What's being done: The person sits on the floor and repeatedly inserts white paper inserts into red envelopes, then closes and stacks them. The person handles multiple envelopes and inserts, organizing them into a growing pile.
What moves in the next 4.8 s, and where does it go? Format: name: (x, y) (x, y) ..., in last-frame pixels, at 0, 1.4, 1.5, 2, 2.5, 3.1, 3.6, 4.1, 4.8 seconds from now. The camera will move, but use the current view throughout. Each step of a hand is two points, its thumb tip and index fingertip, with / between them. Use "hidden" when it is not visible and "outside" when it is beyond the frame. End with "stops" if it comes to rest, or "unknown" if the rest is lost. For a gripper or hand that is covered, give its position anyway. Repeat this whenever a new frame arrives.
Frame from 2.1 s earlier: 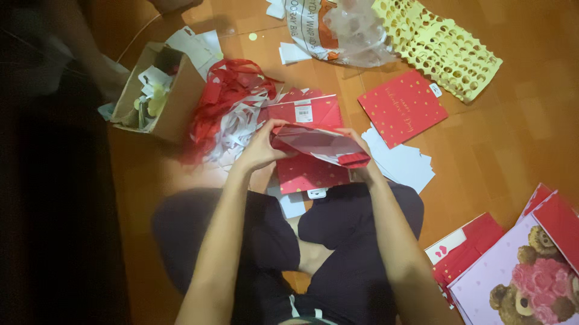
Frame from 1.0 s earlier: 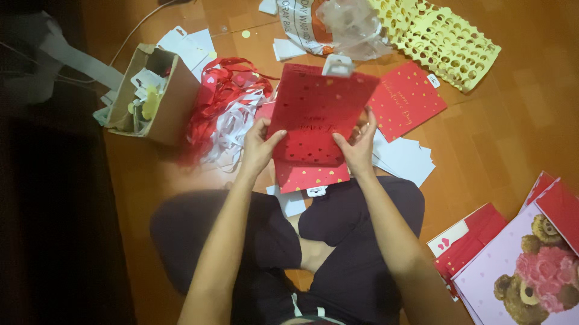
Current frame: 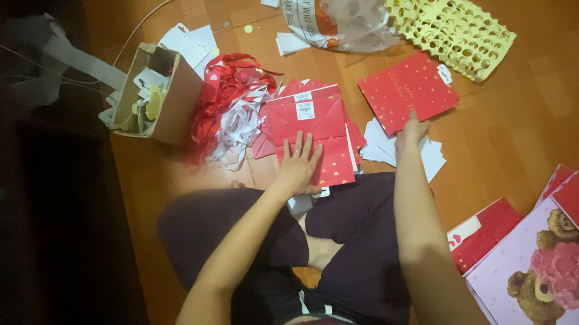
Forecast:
red Valentine gift bag with gold hearts: (309, 137) (310, 124) (314, 123) (321, 120) (325, 114) (322, 132) (322, 135) (333, 153) (341, 157)
white paper insert: hidden hidden hidden hidden hidden (411, 153) (401, 147) (455, 97) (330, 165)
left hand: (317, 194)/(319, 144) (312, 158)/(307, 154) (312, 152)/(309, 149) (324, 169)/(329, 159) (323, 162)/(330, 147) (304, 131)/(311, 119) (301, 131)/(308, 120) (307, 132)/(316, 120) (312, 135)/(323, 122)
right hand: (418, 104)/(427, 102) (327, 160)/(326, 155) (317, 168)/(317, 164) (311, 135)/(314, 128) (313, 143)/(316, 137) (397, 139)/(405, 123) (399, 169)/(419, 134) (429, 146)/(485, 83) (341, 184)/(332, 150)

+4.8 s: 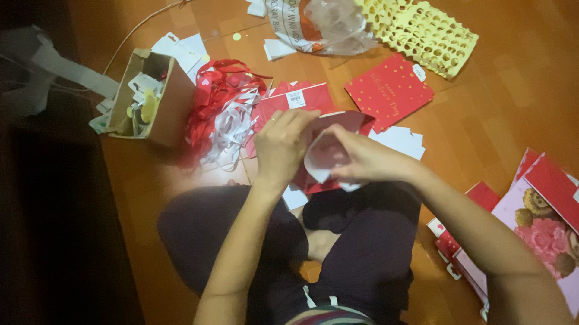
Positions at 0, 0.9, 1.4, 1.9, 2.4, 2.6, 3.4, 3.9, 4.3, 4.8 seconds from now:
red Valentine gift bag with gold hearts: (333, 147) (330, 147) (336, 144) (311, 132) (309, 120) (303, 117) (288, 118) (296, 117) (284, 117) (335, 90)
left hand: (305, 128)/(315, 115) (301, 129)/(310, 119) (303, 131)/(309, 119) (269, 119)/(270, 106) (268, 151)/(250, 106) (268, 161)/(246, 121) (281, 139)/(256, 134) (278, 132)/(265, 125) (268, 132)/(240, 116) (302, 140)/(280, 114)
right hand: (334, 175)/(324, 144) (301, 161)/(300, 149) (283, 161)/(285, 149) (341, 164)/(369, 92) (315, 139)/(322, 99) (314, 138)/(317, 118) (312, 130)/(323, 121) (284, 158)/(290, 122) (311, 147)/(297, 124) (363, 109)/(369, 99)

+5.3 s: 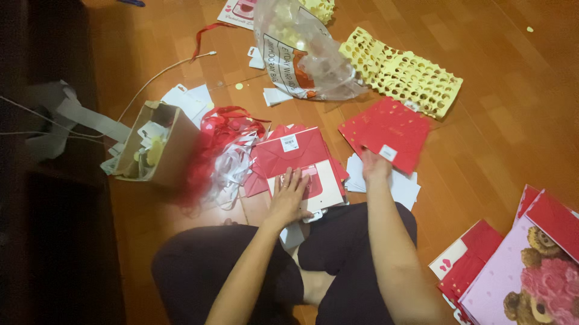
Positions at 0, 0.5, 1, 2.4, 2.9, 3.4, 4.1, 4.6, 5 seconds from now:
red Valentine gift bag with gold hearts: (394, 135) (382, 133) stops
cream gift bag with pink backpack print: (298, 173) (298, 173) (298, 172) (305, 163) (306, 164) (315, 179) (316, 181) (309, 168) (309, 170)
white paper insert: hidden hidden hidden hidden hidden (381, 185) (416, 203) (420, 209) (414, 194)
left hand: (310, 219)/(307, 175) (311, 213)/(312, 193) (303, 213)/(311, 193) (301, 188)/(310, 175) (284, 166)/(293, 156) (285, 169)/(294, 159) (290, 173)/(291, 159) (291, 188)/(277, 163) (287, 190)/(277, 165)
right hand: (383, 140)/(377, 139) (356, 145)/(352, 145) (342, 162)/(339, 160) (301, 188)/(303, 182) (387, 169)/(395, 164) (387, 208)/(403, 175) (418, 226)/(435, 188) (433, 213)/(444, 208) (439, 195)/(442, 195)

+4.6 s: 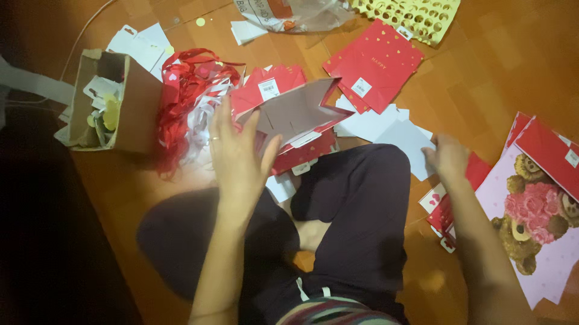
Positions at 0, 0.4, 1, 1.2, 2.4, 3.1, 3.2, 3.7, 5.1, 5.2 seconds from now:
cream gift bag with pink backpack print: (294, 116) (294, 118) (297, 109) (272, 130) (272, 130) (295, 121) (285, 126) (316, 123) (297, 99) (294, 102)
white paper insert: (409, 147) (403, 133) (390, 73) (321, 82) (321, 45) (332, 39) (308, 113) (325, 130) hidden hidden
white paper insert with gray back: hidden (401, 135) (386, 79) (317, 88) (124, 99) (227, 64) (242, 59) (271, 64) (347, 85) (323, 65)
left hand: (276, 140)/(257, 114) (273, 143)/(257, 116) (289, 133)/(271, 107) (286, 113)/(285, 97) (127, 136)/(108, 129) (269, 128)/(252, 85) (254, 127)/(242, 79) (259, 132)/(265, 89) (376, 218)/(347, 123) (368, 197)/(325, 115)
right hand: (422, 150)/(433, 144) (429, 132)/(432, 131) (424, 78)/(428, 78) (356, 81)/(355, 77) (353, 55)/(347, 58) (343, 74)/(350, 52) (337, 107)/(329, 88) (309, 125)/(309, 122) (285, 111)/(281, 103) (282, 110)/(277, 101)

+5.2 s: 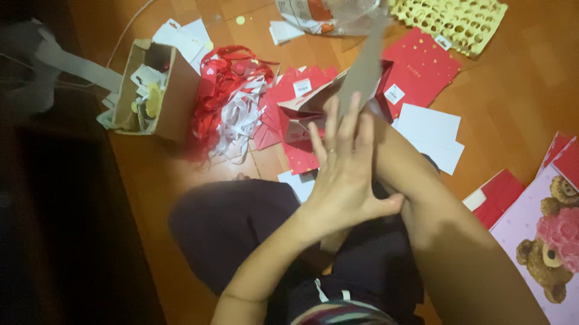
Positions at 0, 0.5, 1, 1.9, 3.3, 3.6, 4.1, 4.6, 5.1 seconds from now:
cream gift bag with pink backpack print: (324, 104) (341, 115) (342, 119) (337, 103) (421, 64) (411, 70) (415, 67) stops
white paper insert with gray back: (365, 68) hidden (271, 51) (290, 17) (269, 85) (286, 82) (371, 114) (383, 93) (402, 99)
red Valentine gift bag with gold hearts: (300, 149) (300, 149) (300, 149) (300, 149) (300, 149) (300, 149) (300, 149) (300, 149) (314, 115)
left hand: (398, 203)/(363, 118) (336, 146)/(273, 91) (300, 140)/(269, 93) (317, 144)/(267, 75) (310, 144)/(273, 110) (313, 149)/(292, 111) (355, 178)/(348, 141) (314, 178)/(314, 133) (309, 146)/(309, 144)
right hand: (310, 112)/(306, 103) (303, 116)/(299, 105) (307, 119)/(303, 107) (352, 117)/(351, 86) (433, 82)/(456, 73) (405, 86)/(425, 71) (348, 126)/(349, 100) (387, 110)/(401, 90) (390, 111)/(393, 102)

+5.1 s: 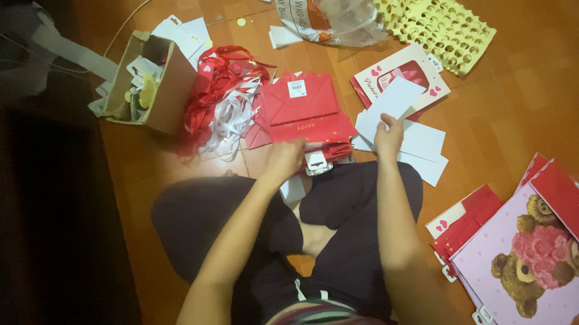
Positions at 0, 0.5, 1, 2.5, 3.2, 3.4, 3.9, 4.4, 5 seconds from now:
white paper insert with gray back: (390, 109) (392, 112) (392, 112) (392, 112) (392, 112) (392, 112) (385, 117) (373, 103) (386, 91)
red Valentine gift bag with gold hearts: (304, 117) (305, 114) (310, 120) (318, 116) (314, 123) (309, 123) (313, 115) (290, 145) (294, 135)
left hand: (300, 150)/(301, 147) (308, 136)/(309, 131) (328, 165)/(331, 158) (286, 136)/(272, 127) (261, 149)/(256, 114) (259, 150)/(257, 111) (266, 152)/(265, 114) (269, 150)/(268, 117) (267, 150)/(266, 122)
right hand: (381, 122)/(385, 113) (317, 155)/(317, 148) (300, 134)/(304, 127) (383, 121)/(368, 89) (360, 130)/(357, 106) (384, 112)/(380, 91) (380, 120)/(406, 132) (372, 110)/(393, 120) (387, 103)/(396, 103)

